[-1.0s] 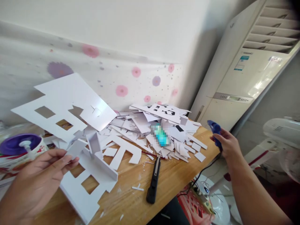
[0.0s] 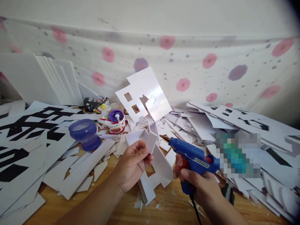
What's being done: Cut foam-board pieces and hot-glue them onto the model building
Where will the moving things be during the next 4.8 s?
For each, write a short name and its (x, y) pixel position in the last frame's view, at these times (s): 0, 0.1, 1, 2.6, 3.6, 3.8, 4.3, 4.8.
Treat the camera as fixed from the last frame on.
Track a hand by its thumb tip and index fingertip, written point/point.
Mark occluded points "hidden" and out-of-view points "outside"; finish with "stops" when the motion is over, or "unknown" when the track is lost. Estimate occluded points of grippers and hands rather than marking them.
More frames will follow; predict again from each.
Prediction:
blue hot glue gun: (192, 159) (194, 161) (192, 165) hidden (194, 161) stops
small white foam-board strip: (150, 142) (150, 142) (152, 145) (142, 137) (150, 145) (150, 144) (149, 144) (147, 144)
left hand: (151, 150)/(145, 148) (151, 150)/(145, 148) (154, 153)/(149, 151) (143, 144)/(138, 143) (143, 144)/(137, 142) stops
right hand: (181, 172)/(178, 167) (180, 171)/(178, 168) (175, 170)/(177, 174) unknown

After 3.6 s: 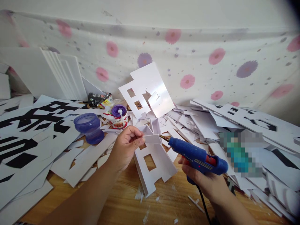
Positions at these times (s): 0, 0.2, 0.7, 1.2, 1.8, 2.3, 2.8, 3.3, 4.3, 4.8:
blue hot glue gun: (196, 156) (196, 156) (195, 156) (194, 156) (191, 157) (196, 158) (184, 164) (184, 162) (184, 159) (186, 157)
small white foam-board strip: (152, 139) (152, 139) (151, 139) (149, 139) (146, 135) (148, 133) (154, 139) (154, 139) (153, 137) (151, 137)
left hand: (145, 138)/(139, 136) (145, 138)/(138, 136) (144, 137)/(137, 135) (144, 137)/(137, 135) (141, 135)/(134, 133) (141, 137)/(136, 136) (145, 145)/(146, 147) (144, 146)/(146, 147) (144, 143)/(144, 147) (144, 143)/(143, 147)
right hand: (182, 165)/(184, 164) (181, 164)/(183, 162) (181, 164)/(182, 162) (182, 164)/(182, 162) (181, 164)/(182, 163) (181, 165)/(181, 164) (175, 169)/(183, 176) (175, 168)/(184, 174) (176, 166)/(181, 171) (177, 163)/(173, 154)

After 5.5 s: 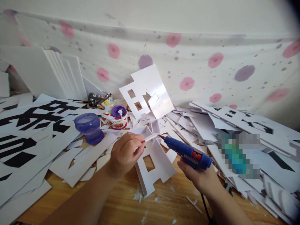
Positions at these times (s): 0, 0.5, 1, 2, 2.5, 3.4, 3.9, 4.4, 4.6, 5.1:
blue hot glue gun: (187, 154) (183, 158) (185, 155) (236, 171) outside hidden hidden hidden hidden hidden
small white foam-board strip: (150, 137) (151, 139) (151, 139) (146, 136) (152, 143) (166, 158) (157, 164) (147, 172) stops
left hand: (142, 143)/(143, 147) (144, 144)/(145, 148) (143, 144)/(144, 148) (143, 134)/(137, 132) unknown
right hand: (179, 162)/(184, 164) (176, 165)/(181, 170) (178, 163)/(173, 152) (230, 183)/(220, 180) outside (175, 169)/(171, 162) (162, 167)/(159, 161) (164, 178)/(160, 181) (163, 183)/(159, 185) (159, 187)/(156, 190)

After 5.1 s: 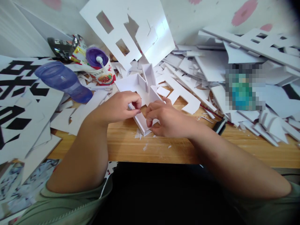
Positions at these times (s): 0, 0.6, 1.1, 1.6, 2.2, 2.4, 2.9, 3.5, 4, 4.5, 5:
left hand: (139, 109)/(138, 110) (138, 110)/(139, 110) (138, 110)/(139, 110) (137, 110)/(139, 110) (140, 111)/(140, 110) (144, 127)/(143, 114) (145, 133)/(141, 116) (146, 131)/(142, 116) (130, 88)/(126, 87) (118, 85)/(112, 80) (120, 82)/(113, 76)
right hand: (153, 128)/(150, 130) (151, 129)/(148, 130) (152, 128)/(149, 130) (152, 126)/(147, 127) (152, 126)/(150, 130) (151, 127)/(150, 131) (150, 127)/(149, 132) (151, 126)/(148, 131) (175, 78)/(170, 77) (159, 99)/(163, 103) (162, 98)/(162, 102)

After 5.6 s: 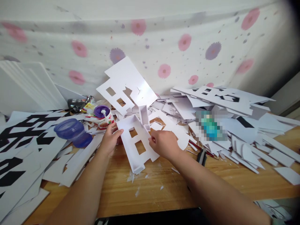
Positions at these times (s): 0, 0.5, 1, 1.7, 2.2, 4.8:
black utility knife: (200, 161) (200, 161) (200, 161) (200, 161) (198, 171) (201, 153)
left hand: (124, 129)/(118, 122) (124, 128)/(123, 125) (130, 131)/(129, 126) (126, 129)/(124, 124) (128, 129)/(126, 125) unknown
right hand: (152, 138)/(153, 140) (152, 140)/(155, 142) (154, 139)/(156, 142) (175, 132)/(174, 133) (193, 176)/(192, 169) unknown

